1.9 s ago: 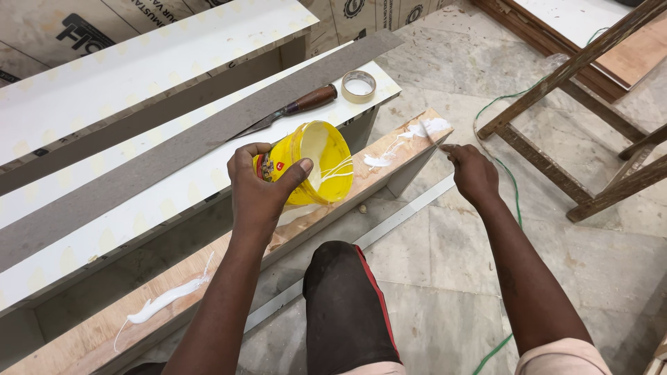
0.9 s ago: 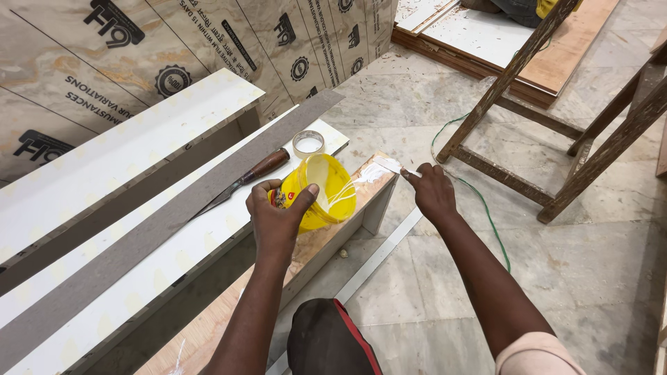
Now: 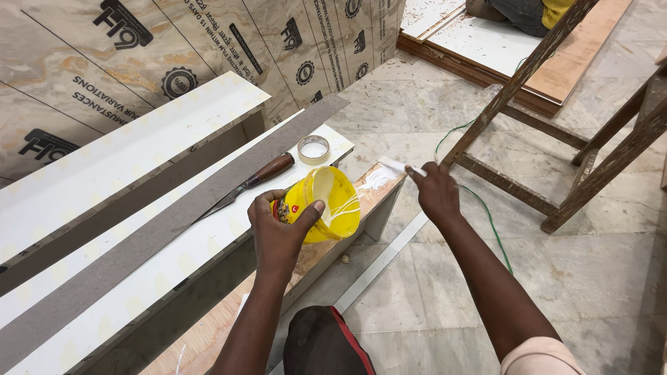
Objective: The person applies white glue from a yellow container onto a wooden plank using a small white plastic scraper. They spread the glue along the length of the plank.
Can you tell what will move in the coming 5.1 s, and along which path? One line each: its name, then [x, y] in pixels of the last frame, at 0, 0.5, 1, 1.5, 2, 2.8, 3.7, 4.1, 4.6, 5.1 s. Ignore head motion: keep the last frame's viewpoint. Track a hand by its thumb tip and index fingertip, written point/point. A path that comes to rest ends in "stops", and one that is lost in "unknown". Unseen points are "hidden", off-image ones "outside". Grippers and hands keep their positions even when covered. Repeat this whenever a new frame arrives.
yellow glue container: [321, 205] [322, 208] [320, 209] [293, 219] [277, 243] [210, 253] outside outside outside outside
thin flat glue applicator strip: [401, 168] [414, 171] [407, 178] [415, 194] [295, 224] [282, 235] outside outside outside outside
left hand: [319, 205]/[281, 196] [318, 209]/[281, 199] [316, 211]/[279, 201] [289, 223]/[254, 208] [288, 253]/[246, 219] [205, 253]/[167, 248] outside outside outside outside
right hand: [425, 178]/[411, 168] [433, 191]/[418, 176] [431, 200]/[417, 185] [437, 212]/[426, 200] [309, 245]/[301, 238] [310, 239]/[303, 250] outside outside outside outside

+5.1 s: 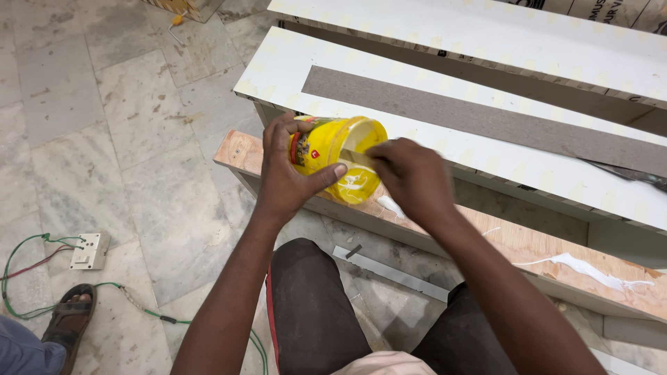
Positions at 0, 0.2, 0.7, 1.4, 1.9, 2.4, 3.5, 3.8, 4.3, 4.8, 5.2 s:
yellow glue container: [338, 154] [335, 156] [300, 137] [244, 121] [245, 123] [267, 140] [214, 135] [210, 132] [207, 130] [208, 128] [246, 131]
thin flat glue applicator strip: [360, 159] [356, 158] [348, 154] [331, 180] [366, 190] hidden [302, 143] [283, 150] [286, 163] [335, 168] [374, 216]
left hand: [343, 169]/[307, 125] [346, 172]/[308, 125] [304, 141]/[262, 115] [247, 120]/[202, 111] [246, 125]/[201, 110] [279, 154]/[229, 115] [215, 130]/[174, 133] [208, 129]/[167, 133] [204, 130]/[163, 131] [206, 132]/[158, 127] [243, 141]/[193, 123]
right hand: [375, 171]/[374, 157] [346, 169]/[346, 159] [374, 157]/[370, 156] [356, 196]/[350, 193] [392, 199]/[390, 195] [292, 144]/[290, 138] [324, 143]/[323, 141] [305, 158]/[301, 154] [311, 189]/[310, 186] [356, 181]/[351, 171] [395, 228]/[392, 222]

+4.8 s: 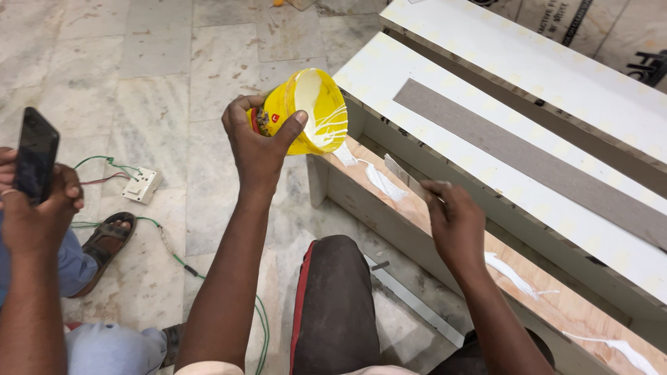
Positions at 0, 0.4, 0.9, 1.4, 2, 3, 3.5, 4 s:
yellow glue container: [303, 112] [343, 124] [361, 135] [363, 139] [412, 122] [547, 143] [545, 154] [480, 76]
thin flat glue applicator strip: [407, 179] [427, 235] [433, 227] [435, 243] [500, 231] [613, 165] [564, 161] [522, 58]
left hand: [302, 116]/[259, 101] [338, 133]/[295, 105] [357, 144]/[313, 114] [361, 148]/[316, 116] [400, 124]/[368, 105] [537, 132]/[508, 120] [529, 139]/[505, 126] [470, 53]/[446, 65]
right hand: [427, 197]/[423, 186] [447, 252]/[443, 246] [456, 258]/[452, 241] [462, 277]/[451, 265] [537, 262]/[532, 253] outside/[660, 187] [602, 142]/[622, 123] [526, 201]/[544, 163]

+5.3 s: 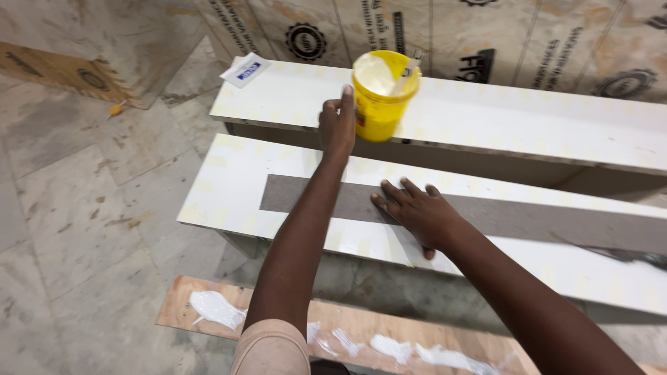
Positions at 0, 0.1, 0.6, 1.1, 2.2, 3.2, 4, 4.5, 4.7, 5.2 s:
white plastic scraper with blue logo: [245, 70] [245, 70] [245, 70] [248, 69] [244, 72] [312, 87] outside outside outside outside
left hand: [346, 92]/[337, 104] [331, 98]/[310, 94] [265, 86]/[238, 73] [249, 91]/[235, 78] [238, 89]/[227, 85] [288, 120]/[286, 123] outside outside outside/[595, 370] outside/[583, 366]
right hand: [434, 258]/[376, 194] [440, 257]/[376, 195] [441, 249]/[373, 192] [436, 244]/[370, 190] [430, 241]/[368, 193] [428, 252]/[370, 188] outside outside outside outside

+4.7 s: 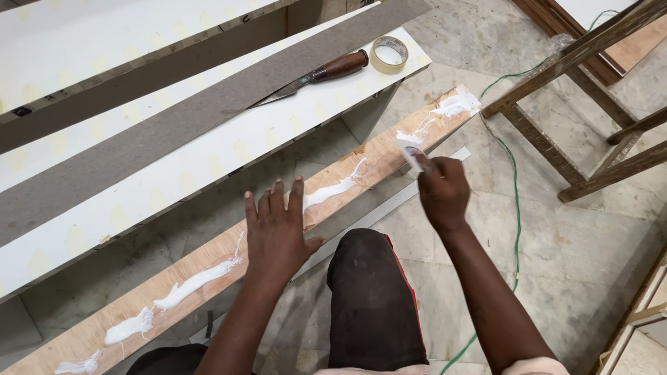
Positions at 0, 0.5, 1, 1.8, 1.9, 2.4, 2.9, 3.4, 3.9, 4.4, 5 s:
white plastic scraper with blue logo: [413, 157] [397, 185] [406, 141] [432, 121] [453, 98] [460, 106] [478, 107] [493, 81] [468, 66] [461, 75] [503, 94]
left hand: [323, 245]/[296, 178] [313, 246]/[293, 181] [300, 239]/[293, 182] [313, 242]/[294, 180] [317, 242]/[295, 179] [361, 222]/[346, 146] [395, 197]/[392, 129] [434, 170]/[419, 108] [433, 157]/[419, 103] [420, 156]/[413, 104] [412, 139]/[416, 102]
right hand: [422, 165]/[420, 156] [408, 192]/[403, 186] [420, 153]/[419, 150] [453, 124]/[449, 120] [462, 115]/[458, 109] [475, 115]/[476, 107] [496, 118]/[501, 111] [508, 83]/[509, 80] [481, 68]/[483, 66] [477, 73]/[479, 73] [511, 100]/[516, 101]

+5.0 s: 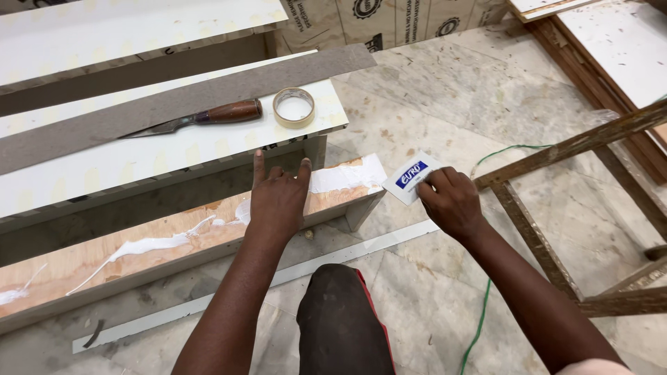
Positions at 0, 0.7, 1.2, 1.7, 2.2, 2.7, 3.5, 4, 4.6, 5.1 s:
white plastic scraper with blue logo: [412, 176] [409, 203] [413, 200] [403, 186] [351, 162] [353, 151] [346, 164] [340, 174] [350, 186] hidden
left hand: [288, 202]/[303, 162] [295, 209]/[304, 166] [294, 210]/[303, 170] [299, 219]/[301, 169] [309, 283]/[311, 247] [305, 290]/[295, 259] [309, 245]/[309, 227] [298, 246]/[302, 228] [295, 254]/[301, 228] [298, 262]/[303, 239]
right hand: [421, 185]/[424, 189] [415, 213]/[415, 214] [418, 214]/[422, 220] [411, 204]/[417, 202] [363, 175]/[367, 172] [361, 165]/[367, 161] [361, 155]/[367, 155] [341, 183]/[346, 183] [358, 199]/[362, 201] [349, 180]/[352, 179]

